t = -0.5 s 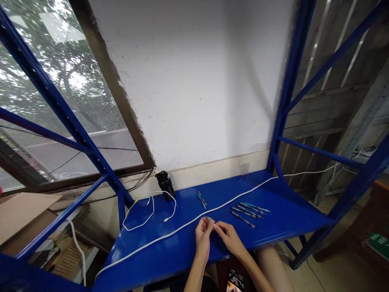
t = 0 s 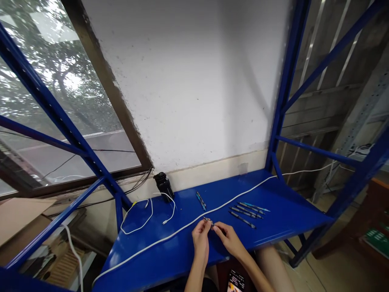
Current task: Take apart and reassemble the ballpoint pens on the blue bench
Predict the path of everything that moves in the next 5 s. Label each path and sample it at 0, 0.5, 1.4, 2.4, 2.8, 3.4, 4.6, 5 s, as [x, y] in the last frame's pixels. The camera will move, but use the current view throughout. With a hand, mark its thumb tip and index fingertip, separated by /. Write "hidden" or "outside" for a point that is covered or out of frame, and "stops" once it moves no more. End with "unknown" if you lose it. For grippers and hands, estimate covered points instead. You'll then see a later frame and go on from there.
left hand: [210, 221]/[209, 221] [209, 221]/[208, 219] [208, 221]/[208, 217] [199, 219]/[199, 215] [195, 219]/[195, 215] [208, 220]/[208, 217] [211, 221]/[212, 219] [211, 221]/[212, 220]
right hand: [214, 227]/[213, 233] [214, 226]/[213, 232] [214, 227]/[213, 229] [215, 225]/[211, 223] [216, 224]/[213, 224] [217, 225]/[217, 223] [215, 224]/[215, 228] [216, 223]/[217, 235]

